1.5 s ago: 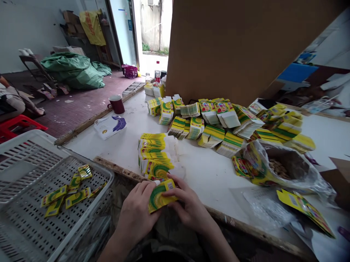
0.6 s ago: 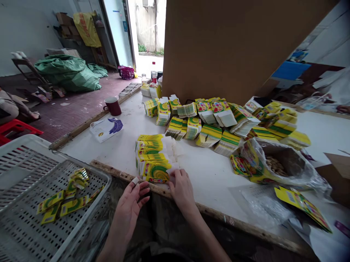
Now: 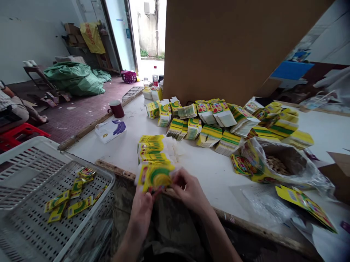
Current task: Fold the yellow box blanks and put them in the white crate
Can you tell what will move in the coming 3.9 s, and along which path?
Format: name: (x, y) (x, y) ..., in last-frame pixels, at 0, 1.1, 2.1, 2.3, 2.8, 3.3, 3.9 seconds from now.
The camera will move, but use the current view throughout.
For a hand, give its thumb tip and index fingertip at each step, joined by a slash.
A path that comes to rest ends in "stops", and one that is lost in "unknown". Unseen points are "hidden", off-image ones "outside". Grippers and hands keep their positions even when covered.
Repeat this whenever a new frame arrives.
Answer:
yellow box blank: (156, 178) (156, 198) (158, 193) (157, 193) (126, 177) hidden hidden
yellow box blank: hidden (157, 169) (157, 169) (157, 169) (157, 169) (158, 171) (148, 188)
left hand: (148, 189)/(151, 178) (165, 205)/(154, 181) (156, 202)/(151, 179) (157, 201)/(153, 184) (132, 187)/(122, 173) (139, 182)/(142, 179) (134, 193)/(151, 180)
right hand: (172, 185)/(174, 185) (173, 201)/(185, 169) (171, 193)/(163, 177) (167, 200)/(160, 184) (171, 187)/(172, 175) (173, 179)/(172, 180) (158, 204)/(163, 193)

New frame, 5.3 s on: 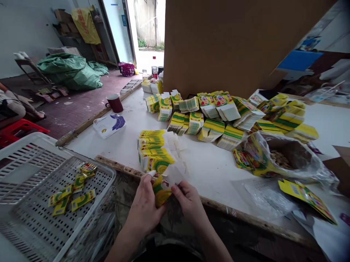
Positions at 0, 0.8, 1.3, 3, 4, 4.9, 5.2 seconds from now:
yellow box blank: (157, 164) (157, 164) (157, 164) (161, 167) (156, 174) stops
left hand: (161, 198)/(154, 175) (162, 200)/(167, 178) (159, 198)/(162, 182) unknown
right hand: (172, 187)/(165, 175) (173, 189)/(173, 166) (169, 196)/(170, 170) (174, 174)/(173, 172) (164, 187)/(167, 181) (166, 186)/(172, 188) (176, 177)/(170, 176)

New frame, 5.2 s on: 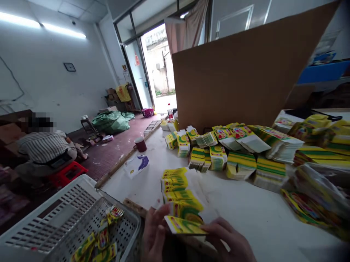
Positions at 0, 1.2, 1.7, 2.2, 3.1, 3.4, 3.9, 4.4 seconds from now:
yellow box blank: (186, 226) (198, 251) (200, 253) (203, 255) hidden hidden hidden hidden
yellow box blank: (187, 212) (187, 212) (187, 212) (187, 212) (187, 214) (184, 209) (184, 212) (180, 230)
left hand: (158, 224)/(159, 206) (202, 254)/(203, 242) outside/(192, 232) outside/(201, 248) (175, 229)/(172, 220) (180, 232)/(175, 219) (180, 231)/(175, 218) (176, 240)/(182, 219)

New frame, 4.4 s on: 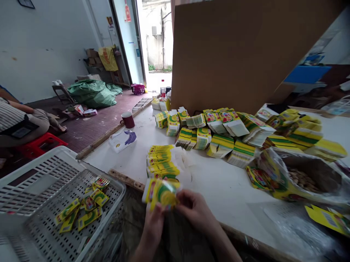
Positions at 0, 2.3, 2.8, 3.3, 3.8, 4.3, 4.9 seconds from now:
yellow box blank: (162, 194) hidden (172, 209) (131, 223) (74, 242) stops
yellow box blank: hidden (169, 181) (169, 181) (169, 181) (168, 180) (173, 180) (156, 201)

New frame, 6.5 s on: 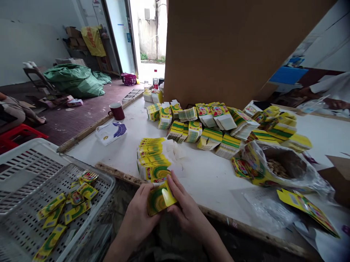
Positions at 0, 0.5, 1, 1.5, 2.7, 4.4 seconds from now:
yellow box blank: (162, 198) (157, 192) (70, 201) stops
yellow box blank: (157, 172) (157, 172) (157, 172) (159, 173) (155, 197) hidden
left hand: (161, 208)/(159, 188) (154, 201)/(142, 180) (145, 186)/(142, 180) (158, 191)/(157, 186) (159, 214)/(151, 177) unknown
right hand: (168, 203)/(166, 178) (167, 196)/(169, 173) (174, 176)/(170, 176) (172, 177)/(171, 174) (171, 198)/(162, 199) (251, 152)/(250, 147)

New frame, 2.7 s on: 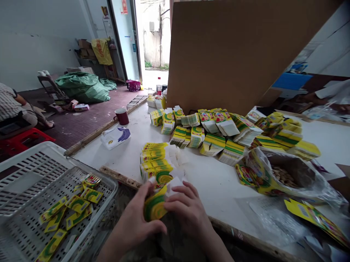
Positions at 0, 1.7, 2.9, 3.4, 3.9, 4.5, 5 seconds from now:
yellow box blank: (159, 202) hidden hidden hidden hidden (61, 226) (61, 226)
peanut: hidden hidden hidden hidden (199, 181) (166, 202) (166, 206)
right hand: (174, 204)/(165, 205) (255, 159)/(254, 154) (262, 168)/(264, 166) (271, 159)/(274, 159) (201, 179)/(199, 174) (171, 208)/(169, 203) (159, 216)/(163, 219)

